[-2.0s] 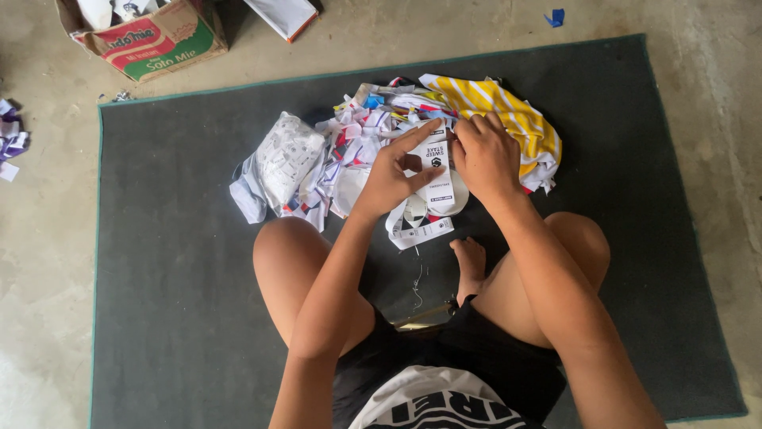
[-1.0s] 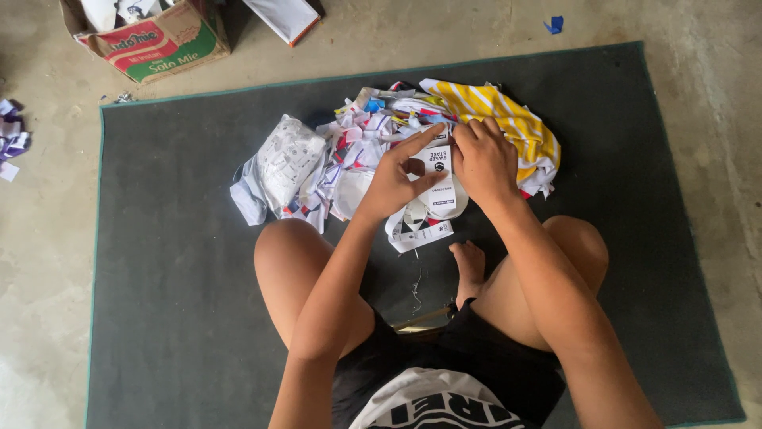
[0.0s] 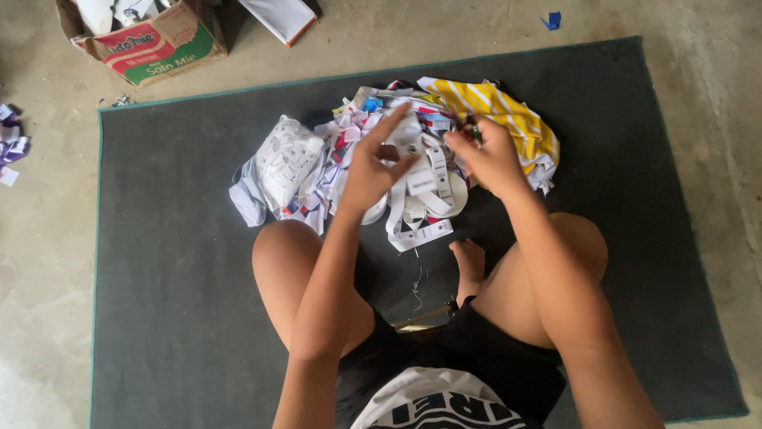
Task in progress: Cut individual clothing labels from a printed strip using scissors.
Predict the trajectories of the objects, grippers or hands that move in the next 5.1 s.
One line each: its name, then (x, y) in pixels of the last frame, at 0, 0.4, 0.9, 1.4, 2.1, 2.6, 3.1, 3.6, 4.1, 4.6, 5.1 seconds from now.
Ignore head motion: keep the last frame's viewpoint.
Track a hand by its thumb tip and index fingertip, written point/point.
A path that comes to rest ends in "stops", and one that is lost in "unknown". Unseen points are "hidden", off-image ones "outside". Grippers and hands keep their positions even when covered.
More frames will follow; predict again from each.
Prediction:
small thread snip scissors: (472, 132) (476, 127) (476, 139) (473, 142) (472, 132) (470, 141) (448, 152) stops
left hand: (416, 159)/(407, 104) (429, 177)/(427, 122) (433, 170)/(424, 128) (432, 156)/(430, 142) (421, 150)/(421, 143) (416, 151)/(418, 143) (423, 158)/(425, 150) stops
right hand: (443, 135)/(462, 149) (460, 128)/(447, 125) (446, 157)/(449, 144) (444, 156)/(447, 144) (470, 136)/(476, 140) (451, 140)/(448, 127) (445, 163)/(438, 138) (444, 161)/(436, 138) (444, 162)/(435, 140) (444, 158)/(438, 135) (449, 158)/(441, 140)

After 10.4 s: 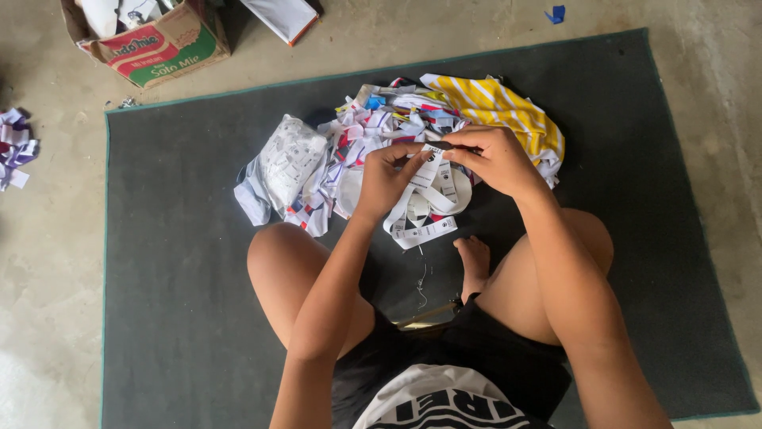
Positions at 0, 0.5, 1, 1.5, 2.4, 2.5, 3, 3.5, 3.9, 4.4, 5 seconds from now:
white printed label strip: (423, 179) (421, 177) (424, 175) (426, 147) (438, 140) (437, 145) (417, 163) (426, 161) (430, 164) (424, 172) (434, 180)
small thread snip scissors: (451, 147) (475, 125) (464, 129) (496, 110) (520, 98) (514, 97) (480, 100) (479, 102) (465, 115) (462, 132) (455, 138)
left hand: (427, 152)/(429, 145) (424, 146)/(424, 138) (427, 146)/(427, 138) (407, 148)/(404, 141) (435, 126)/(424, 104) (444, 123)/(439, 93) (416, 120)/(413, 100) (419, 131)/(411, 100) (415, 141)/(413, 111) (424, 153)/(419, 119) (439, 166)/(436, 123)
right hand: (446, 153)/(441, 138) (452, 142)/(451, 128) (444, 124)/(435, 130) (474, 104)/(459, 108) (479, 104)/(480, 96) (473, 110)/(473, 97) (436, 128)/(444, 94) (448, 124)/(455, 110) (450, 122)/(449, 122) (455, 137)/(475, 131) (461, 135)/(470, 143)

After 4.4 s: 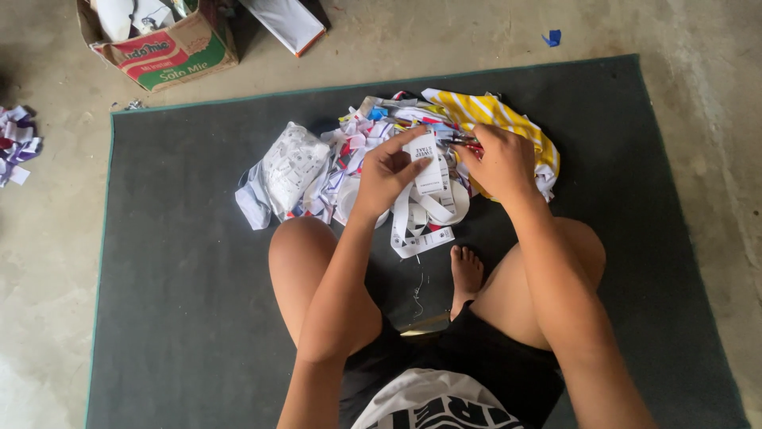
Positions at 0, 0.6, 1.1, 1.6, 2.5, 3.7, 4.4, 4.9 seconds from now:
left hand: (426, 162)/(422, 129) (441, 175)/(440, 132) (442, 173)/(440, 128) (438, 175)/(437, 133) (438, 177)/(437, 136) (440, 177)/(441, 138) (435, 169)/(434, 130) (436, 175)/(441, 144)
right hand: (456, 148)/(476, 142) (462, 146)/(471, 154) (461, 151)/(469, 155) (461, 151)/(470, 156) (461, 149)/(467, 157) (463, 151)/(465, 160) (463, 138)/(479, 136) (444, 146)/(447, 145)

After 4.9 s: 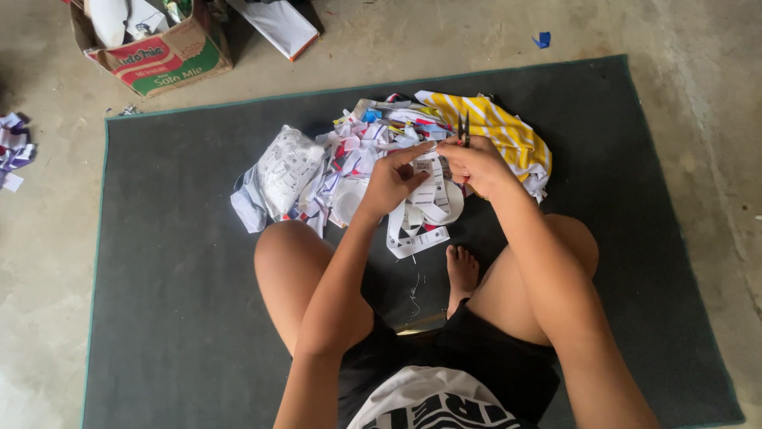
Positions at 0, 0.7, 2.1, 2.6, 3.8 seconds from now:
white printed label strip: (425, 191) (412, 183) (403, 179) (398, 182) (411, 183)
small thread snip scissors: (463, 136) (476, 131) (443, 165) (431, 127) (437, 142)
left hand: (428, 177)/(432, 146) (363, 196)/(357, 178) (403, 159)/(379, 114) (397, 148)/(393, 116) (420, 168)/(413, 126)
right hand: (436, 149)/(439, 147) (447, 140)/(450, 138) (420, 188)/(428, 188) (418, 137)/(422, 136) (432, 153)/(445, 157)

